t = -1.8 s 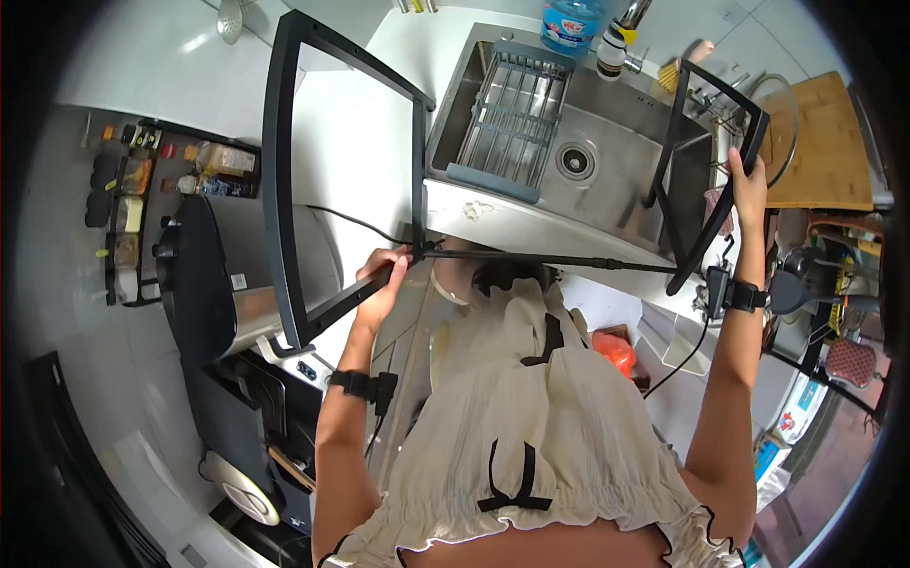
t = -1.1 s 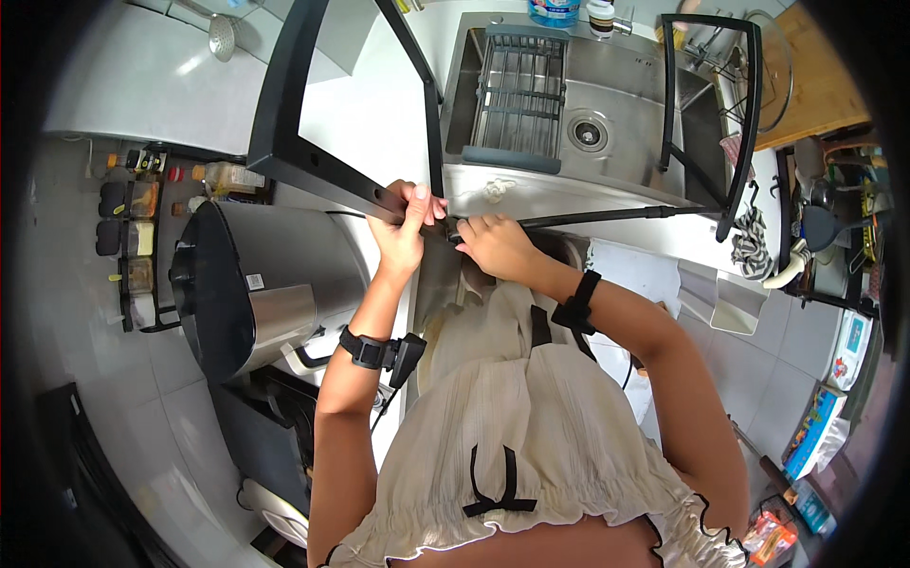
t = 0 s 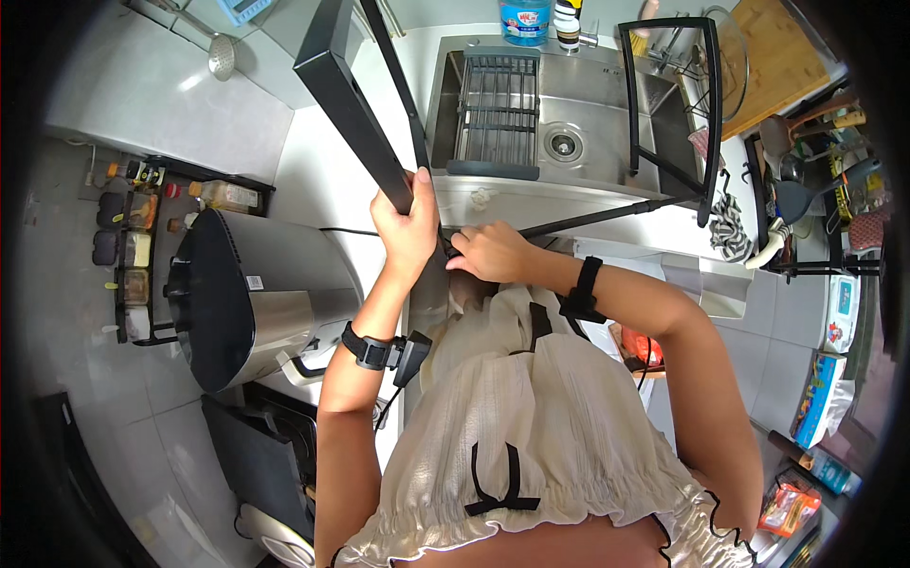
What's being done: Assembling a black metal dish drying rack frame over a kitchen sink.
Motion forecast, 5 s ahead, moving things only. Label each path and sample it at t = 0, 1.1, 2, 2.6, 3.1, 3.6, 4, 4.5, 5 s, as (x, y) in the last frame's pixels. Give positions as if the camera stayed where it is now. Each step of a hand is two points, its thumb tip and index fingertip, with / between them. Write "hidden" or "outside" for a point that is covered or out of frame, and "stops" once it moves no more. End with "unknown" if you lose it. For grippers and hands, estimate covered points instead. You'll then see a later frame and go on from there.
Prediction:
black metal dish rack frame: (557, 226) (604, 218) (592, 224) (573, 240) (542, 254) (519, 262) (459, 267) (433, 272) (439, 274)
small silver hex key: hidden hidden hidden hidden hidden (439, 253) (434, 298) (462, 282) (460, 284)
left hand: (422, 173)/(424, 200) (397, 200)/(399, 222) (409, 200)/(414, 219) (442, 210)/(431, 217) (416, 243)/(437, 236) (425, 252)/(429, 213) (428, 272)/(441, 265) (459, 267)/(464, 270) (458, 267)/(460, 271)
right hand: (453, 268)/(468, 249) (484, 261)/(489, 241) (726, 194)/(726, 191) (462, 249)/(452, 243) (436, 252)/(416, 244) (428, 230)/(416, 192) (435, 196)/(419, 169) (433, 210)/(425, 175) (437, 213)/(428, 182)

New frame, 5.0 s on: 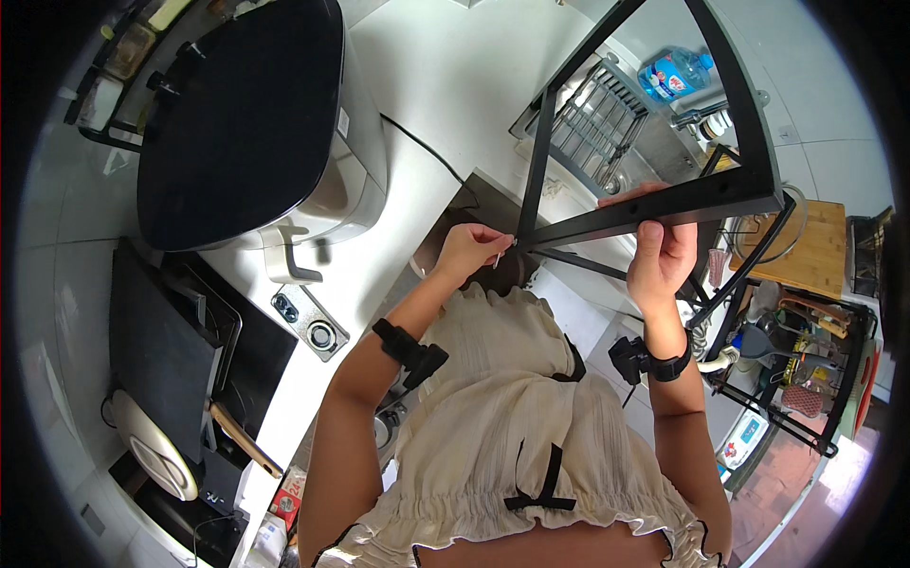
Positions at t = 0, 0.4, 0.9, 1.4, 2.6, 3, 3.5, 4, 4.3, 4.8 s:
black metal dish rack frame: (597, 267) (603, 272) (612, 275) (645, 288) (643, 289) (651, 291) (645, 288) (640, 285) (629, 284) (645, 291)
left hand: (510, 239)/(505, 243) (510, 245)/(505, 248) (503, 253)/(504, 252) (507, 241)/(502, 263) (491, 248)/(484, 255) (485, 240)/(491, 241) (495, 263)/(507, 247) (499, 228)/(499, 233) (493, 243)/(489, 248) (497, 241)/(496, 243)
right hand: (647, 223)/(646, 188) (637, 229)/(635, 196) (651, 225)/(616, 184) (640, 253)/(582, 228) (539, 258)/(533, 251) (603, 236)/(565, 222) (629, 234)/(578, 218) (607, 258)/(571, 228) (571, 257)/(549, 234) (593, 239)/(564, 225)

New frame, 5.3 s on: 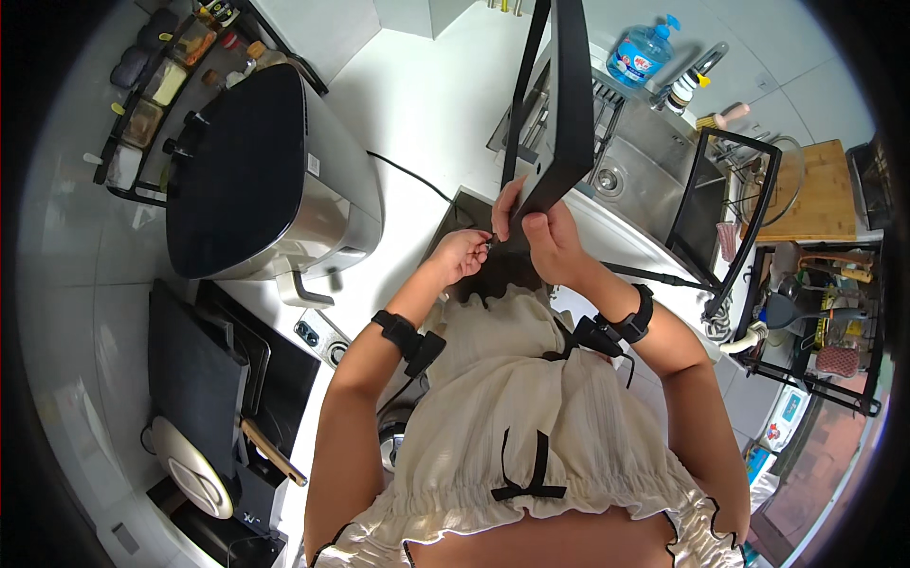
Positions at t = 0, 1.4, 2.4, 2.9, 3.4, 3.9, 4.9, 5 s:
black metal dish rack frame: (606, 266) (615, 274) (600, 268) (598, 268) (602, 269) (600, 268) (586, 264) (588, 264)
left hand: (482, 240)/(489, 237) (478, 251)/(482, 234) (493, 255)/(494, 237) (484, 254)/(458, 254) (485, 256)/(491, 237) (489, 252)/(500, 234) (490, 247)/(493, 246) (490, 247)/(493, 246)
right hand: (536, 219)/(507, 208) (508, 218)/(493, 207) (497, 260)/(508, 253) (495, 261)/(506, 252) (488, 262)/(493, 236) (492, 260)/(501, 241) (508, 255)/(514, 244) (508, 255)/(513, 243)

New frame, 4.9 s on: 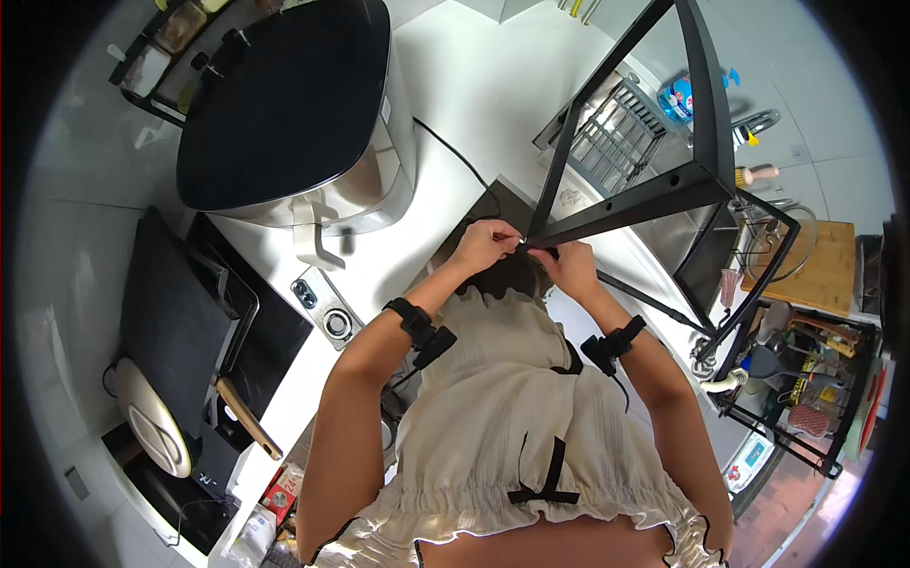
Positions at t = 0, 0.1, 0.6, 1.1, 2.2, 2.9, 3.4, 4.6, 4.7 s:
left hand: (516, 242)/(518, 241) (516, 242)/(518, 241) (515, 240)/(517, 239) (514, 242)/(516, 242) (515, 241)/(516, 242) (514, 241)/(515, 240) (516, 240)/(514, 243) (510, 226)/(509, 218) (508, 228)/(510, 218)

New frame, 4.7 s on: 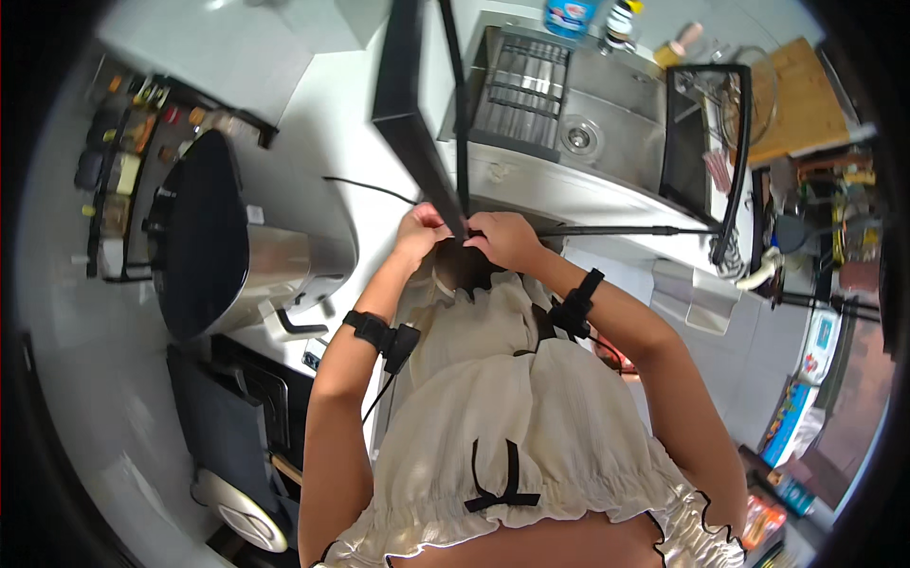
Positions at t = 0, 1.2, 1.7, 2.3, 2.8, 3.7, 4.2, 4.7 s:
black metal dish rack frame: (580, 230) (581, 232) (581, 232) (580, 233) (579, 234) (575, 235) (595, 242) (581, 237)
left hand: (451, 229)/(449, 220) (447, 244)/(448, 252) (452, 256)/(443, 262) (454, 266)/(456, 261) (453, 263)/(447, 258) (454, 235)/(456, 259) (484, 233)/(475, 249) (456, 224)/(457, 236)
right hand: (469, 245)/(474, 228) (467, 248)/(475, 232) (476, 253)/(473, 227) (469, 249)/(473, 230) (469, 250)/(475, 230) (471, 251)/(476, 232) (488, 248)/(493, 231) (473, 258)/(476, 240)

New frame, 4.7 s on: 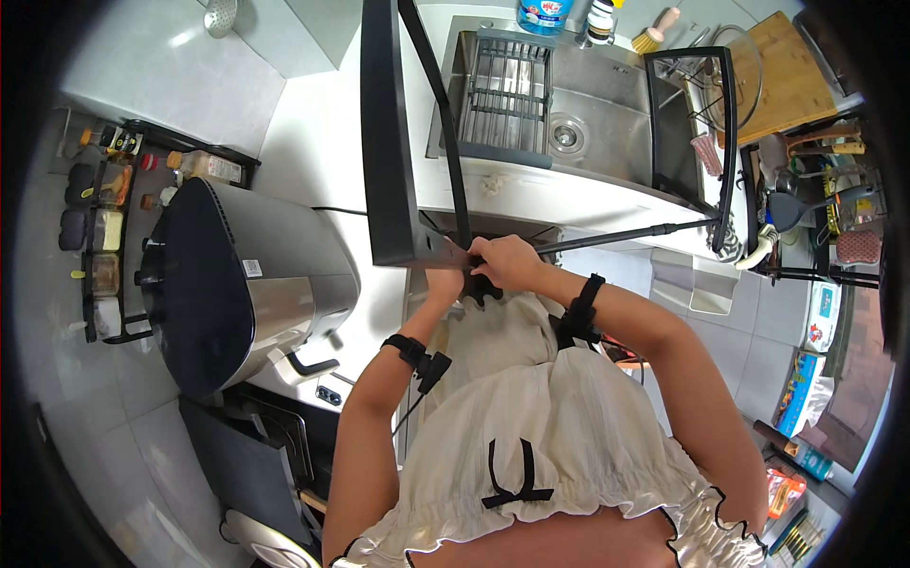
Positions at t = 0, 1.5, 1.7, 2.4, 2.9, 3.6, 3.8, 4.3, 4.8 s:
black metal dish rack frame: (583, 241) (581, 239) (579, 241) (579, 240) (583, 241) (607, 236) (612, 236) (675, 258) (745, 371)
left hand: (456, 241)/(458, 251) (439, 237)/(449, 254) (447, 242)/(451, 256) (385, 255)/(366, 237) (459, 296)/(449, 227) (454, 278)/(453, 259) (446, 280)/(436, 259) (423, 294)/(374, 298) (454, 560)/outside
right hand: (477, 273)/(478, 255) (480, 269)/(470, 251) (480, 268)/(471, 250) (482, 267)/(472, 251) (480, 269)/(470, 251) (717, 113)/(735, 114) (706, 109)/(708, 122) (756, 124)/(754, 136) (853, 220)/(845, 222)

